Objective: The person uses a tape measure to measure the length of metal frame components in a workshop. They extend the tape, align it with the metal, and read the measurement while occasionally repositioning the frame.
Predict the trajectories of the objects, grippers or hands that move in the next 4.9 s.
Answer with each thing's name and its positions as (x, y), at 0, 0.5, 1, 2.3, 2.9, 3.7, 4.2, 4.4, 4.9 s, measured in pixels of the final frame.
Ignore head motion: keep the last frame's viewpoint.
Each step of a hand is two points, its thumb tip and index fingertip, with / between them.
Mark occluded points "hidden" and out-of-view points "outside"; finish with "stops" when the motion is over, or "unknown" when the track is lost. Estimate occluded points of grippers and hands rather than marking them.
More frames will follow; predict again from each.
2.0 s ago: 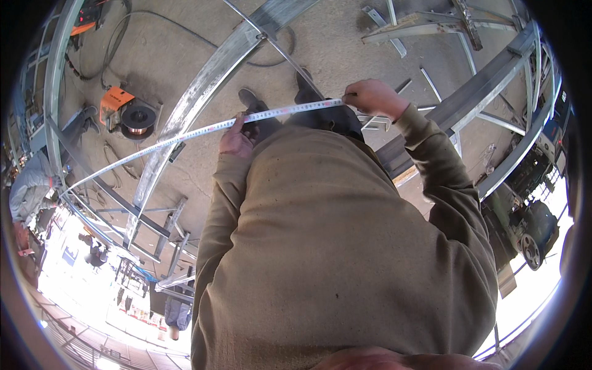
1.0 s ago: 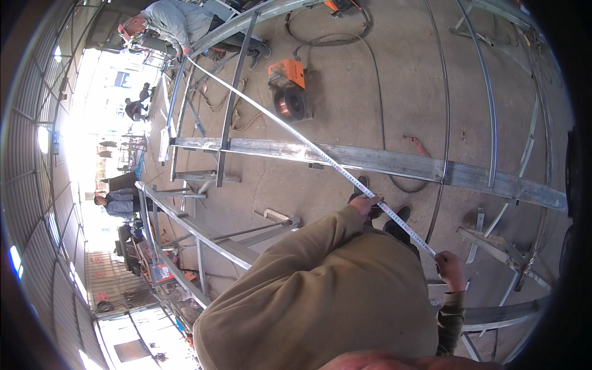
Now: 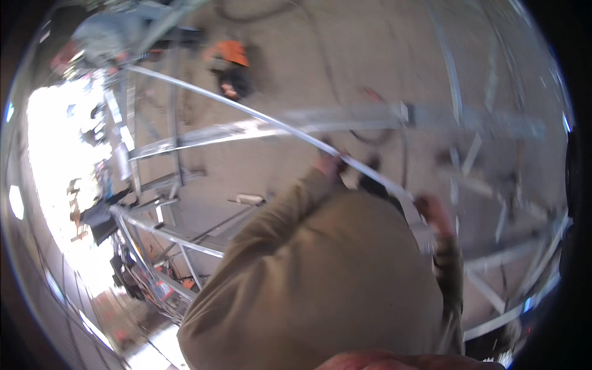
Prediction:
tape measure with white blade: (328, 150) (332, 144) (350, 110) (357, 112) stops
left hand: (343, 155)/(343, 158) (339, 144)/(345, 148) (360, 112)/(366, 118) (363, 114)/(367, 119) (368, 117)/(373, 125) (368, 119)/(370, 127) (360, 115)/(363, 121) stops
right hand: (413, 201)/(414, 206) (415, 193)/(416, 196) (407, 135)/(410, 139) (411, 134)/(415, 139) (414, 132)/(419, 138) (414, 134)/(419, 138) (410, 133)/(415, 139) (411, 134)/(415, 140) (410, 132)/(413, 135)

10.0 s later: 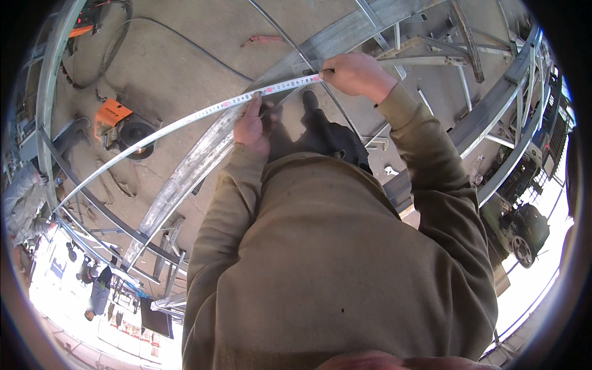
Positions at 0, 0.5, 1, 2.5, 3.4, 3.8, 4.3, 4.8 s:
tape measure with white blade: (252, 95) (249, 94) (245, 98) (224, 292) (162, 289) (148, 269) (150, 263) (145, 268)
left hand: (255, 95)/(264, 99) (256, 92)/(263, 95) (252, 97)/(259, 99) (218, 292)/(220, 287) (157, 288)/(160, 283) (143, 266)/(147, 263) (147, 259)/(150, 258) (142, 266)/(144, 264)
right hand: (324, 74)/(330, 75) (324, 72)/(332, 72) (339, 74)/(346, 72) (188, 261)/(181, 246) (170, 241)/(177, 238) (170, 241)/(175, 238) (172, 241)/(175, 239) (165, 246)/(166, 242)

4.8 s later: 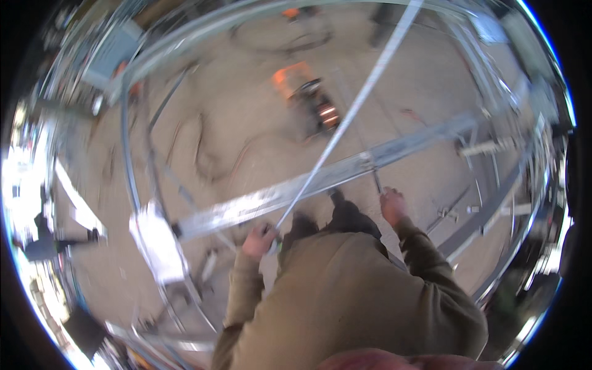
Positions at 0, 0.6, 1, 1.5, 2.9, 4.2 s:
tape measure with white blade: (274, 240) (251, 215) (243, 196) (217, 184) (204, 202) (205, 202)
stack of white papers: (159, 244) (159, 244) (168, 236) (165, 307) (241, 347) (219, 346)
left hand: (278, 230)/(275, 232) (217, 217)/(212, 222) (158, 244)/(146, 246) (176, 329)/(176, 327) (242, 344)/(244, 347) (226, 336)/(226, 343)
right hand: (382, 194)/(383, 191) (253, 211)/(245, 206) (244, 182)/(237, 185) (216, 174)/(210, 177) (203, 197)/(202, 204) (204, 197)/(202, 204)

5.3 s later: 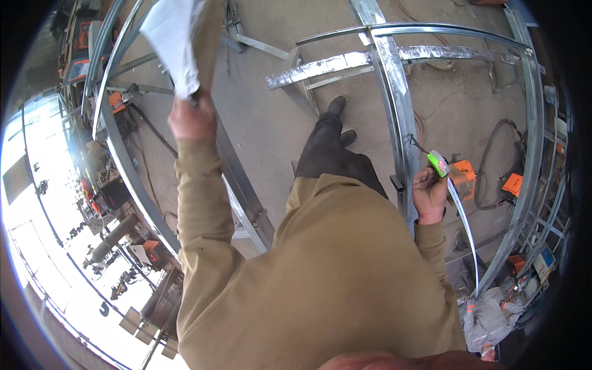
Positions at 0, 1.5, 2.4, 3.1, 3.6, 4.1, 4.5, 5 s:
tape measure with white blade: (438, 165) (382, 51) (358, 37) stops
left hand: (201, 89)/(192, 84) (373, 45)/(379, 43) (351, 24)/(340, 20) stops
right hand: (442, 166)/(435, 159) (393, 63)/(380, 59) (381, 62)/(374, 68) (372, 79)/(377, 75) (380, 85)/(388, 75) stops

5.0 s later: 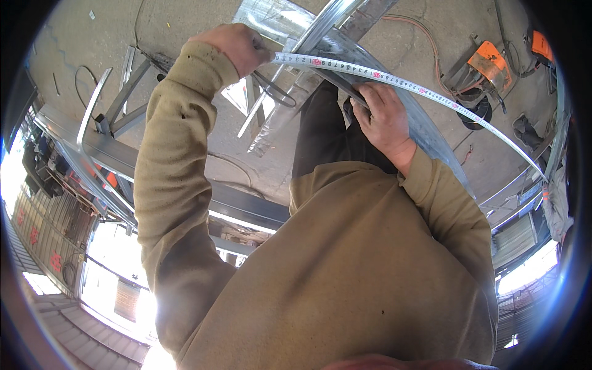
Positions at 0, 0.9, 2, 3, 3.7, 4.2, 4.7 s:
tape measure with white blade: (287, 58) (287, 62) (286, 59) (275, 63) (258, 48) (227, 68) (298, 94)
left hand: (268, 54)/(252, 54) (265, 59)/(252, 58) (266, 55)/(253, 54) (257, 59)/(242, 59) (241, 51)/(224, 47) (216, 72)/(192, 79) (290, 71)/(259, 75)
right hand: (357, 102)/(359, 86) (357, 100)/(359, 86) (358, 102)/(358, 86) (348, 108)/(352, 90) (452, 135)/(460, 120) (544, 137)/(547, 134) unknown

